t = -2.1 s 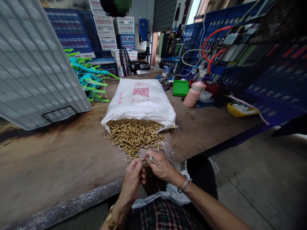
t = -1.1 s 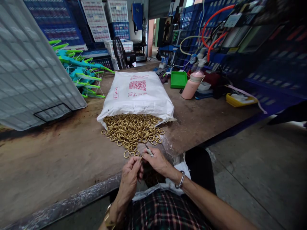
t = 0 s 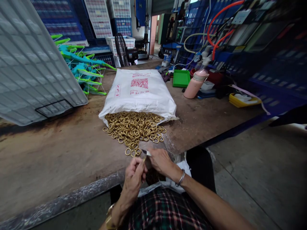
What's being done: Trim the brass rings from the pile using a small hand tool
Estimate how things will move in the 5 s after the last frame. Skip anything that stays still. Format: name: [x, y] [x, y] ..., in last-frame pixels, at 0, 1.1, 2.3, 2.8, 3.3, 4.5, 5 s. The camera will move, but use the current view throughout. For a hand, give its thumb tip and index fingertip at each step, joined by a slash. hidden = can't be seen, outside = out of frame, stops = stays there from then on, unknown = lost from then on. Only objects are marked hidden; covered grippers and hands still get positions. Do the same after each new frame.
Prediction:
small trimming knife: [147, 153] [148, 147] [152, 149] [147, 159] [139, 154] [148, 150] [150, 146]
brass ring: hidden [142, 151] [145, 158] [145, 159] hidden hidden hidden
left hand: [145, 160]/[145, 167] [141, 158]/[139, 159] [145, 158]/[145, 164] [145, 155]/[143, 162] [140, 166]/[141, 174] [142, 156]/[141, 158] [143, 155]/[144, 160]
right hand: [151, 156]/[148, 154] [144, 147]/[144, 150] [147, 152]/[147, 159] [151, 162]/[146, 161] [140, 155]/[139, 152] [141, 150]/[141, 152] [143, 150]/[144, 155]

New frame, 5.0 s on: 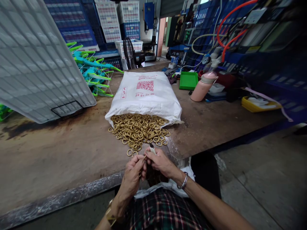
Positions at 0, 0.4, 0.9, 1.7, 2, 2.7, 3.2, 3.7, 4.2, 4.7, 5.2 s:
small trimming knife: [153, 149] [154, 151] [147, 161] [135, 159] [137, 156] [152, 147] [152, 152] [150, 153] [153, 153] [146, 160] [143, 147]
bunch of brass rings: hidden hidden hidden [126, 180] [123, 176] hidden hidden hidden hidden hidden [136, 175]
left hand: [145, 157]/[146, 162] [145, 158]/[145, 163] [144, 158]/[143, 164] [128, 164]/[129, 168] [125, 162]/[126, 166] [145, 163]/[144, 156] [146, 159]/[146, 161] [144, 158]/[143, 163] [142, 158]/[142, 163] [141, 158]/[140, 163] [138, 160]/[139, 168]
right hand: [145, 152]/[146, 157] [148, 151]/[146, 155] [151, 163]/[147, 161] [137, 161]/[134, 154] [138, 160]/[136, 153] [146, 152]/[146, 153] [144, 153]/[148, 160] [146, 155]/[148, 161] [147, 153]/[147, 159] [148, 163]/[145, 163] [144, 149]/[144, 147]

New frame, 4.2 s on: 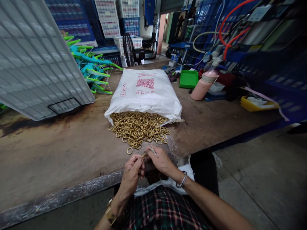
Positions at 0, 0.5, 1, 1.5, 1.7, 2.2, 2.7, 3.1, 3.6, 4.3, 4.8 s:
small trimming knife: [153, 151] [146, 158] [144, 145] [146, 144] [151, 144] [151, 149] [148, 156] [146, 157] [145, 146] [145, 148] [148, 150]
brass ring: hidden hidden hidden [141, 146] [143, 148] [143, 155] [142, 155] [142, 157] [146, 163] hidden hidden
brass ring: hidden hidden hidden hidden hidden hidden hidden hidden hidden [138, 148] [140, 155]
bunch of brass rings: hidden hidden [136, 173] [132, 173] hidden hidden hidden hidden hidden [129, 169] hidden
left hand: [143, 156]/[143, 162] [141, 156]/[140, 162] [139, 158]/[140, 166] [136, 160]/[134, 163] [139, 156]/[138, 159] [145, 156]/[145, 160] [142, 154]/[141, 160] [141, 155]/[140, 161] [143, 164]/[142, 171] [132, 155]/[132, 157] [140, 154]/[141, 158]
right hand: [148, 151]/[147, 157] [149, 162]/[145, 162] [144, 147]/[144, 146] [144, 144]/[143, 146] [146, 148]/[145, 146] [143, 153]/[146, 157] [149, 157]/[145, 158] [151, 159]/[145, 157] [148, 149]/[144, 147] [143, 149]/[140, 148] [142, 151]/[142, 155]

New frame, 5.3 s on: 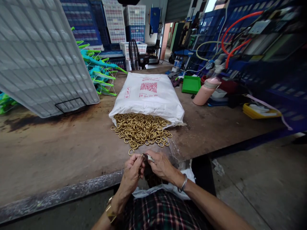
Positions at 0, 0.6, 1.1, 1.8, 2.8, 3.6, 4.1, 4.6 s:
small trimming knife: [150, 158] [148, 159] [173, 142] [169, 145] [159, 151] [157, 156] [151, 163] [149, 164]
brass ring: hidden hidden hidden [165, 143] [151, 161] [148, 161] [147, 161] [146, 162]
left hand: [142, 156]/[142, 161] [144, 158]/[142, 166] [155, 177]/[157, 180] [152, 176]/[157, 178] [149, 165]/[149, 162] [147, 161]/[149, 166] [146, 160]/[146, 166] [145, 160]/[145, 168]
right hand: [150, 159]/[147, 160] [152, 162]/[147, 159] [170, 142]/[169, 141] [165, 144]/[164, 145] [151, 156]/[152, 158] [153, 157]/[152, 163] [154, 166]/[150, 164] [154, 167]/[150, 164]

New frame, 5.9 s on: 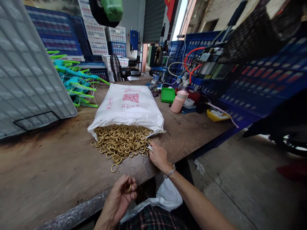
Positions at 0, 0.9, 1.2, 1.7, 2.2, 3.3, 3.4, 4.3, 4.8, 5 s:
small trimming knife: [150, 148] [141, 163] [141, 166] [136, 171] [146, 156] [138, 167] [137, 167] [135, 172] [140, 147] [136, 146]
brass ring: hidden hidden hidden hidden hidden [130, 169] [130, 169] [129, 171] [127, 176] [128, 176]
left hand: [130, 176]/[130, 181] [133, 167]/[133, 171] [133, 169]/[135, 174] [131, 168]/[132, 174] [133, 173]/[134, 180] [129, 169]/[129, 174] [130, 169]/[130, 176] [129, 170]/[128, 178] [127, 172]/[128, 179] [129, 175]/[130, 171]
right hand: [150, 149]/[149, 147] [136, 163]/[137, 169] [135, 165]/[139, 171] [139, 174]/[135, 173] [147, 158]/[146, 156] [133, 168]/[133, 170] [132, 167]/[134, 172] [138, 176]/[134, 175] [139, 148]/[138, 144] [136, 147]/[136, 145]

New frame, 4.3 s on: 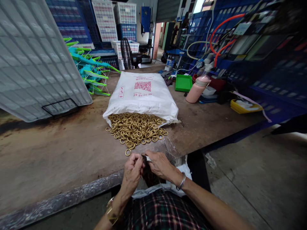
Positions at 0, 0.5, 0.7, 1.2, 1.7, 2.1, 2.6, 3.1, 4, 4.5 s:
small trimming knife: [147, 158] [153, 136] [149, 134] [155, 137] [152, 144] [150, 147] [149, 153] [145, 152] [129, 155] [136, 155]
bunch of brass rings: hidden [138, 173] [138, 172] hidden hidden hidden hidden hidden [115, 178] [121, 172]
left hand: [143, 156]/[142, 162] [142, 157]/[142, 163] [143, 159]/[143, 156] [142, 153]/[140, 159] [144, 156]/[146, 153] [144, 155]/[144, 158] [141, 154]/[140, 160] [143, 159]/[142, 165] [115, 166]/[120, 163] [124, 162]/[124, 161]
right hand: [150, 162]/[147, 161] [152, 136]/[150, 133] [149, 136]/[149, 134] [151, 137]/[151, 139] [146, 148]/[144, 150] [144, 150]/[146, 154] [145, 152]/[145, 156] [148, 156]/[143, 153] [133, 156]/[130, 150] [137, 156]/[136, 151]

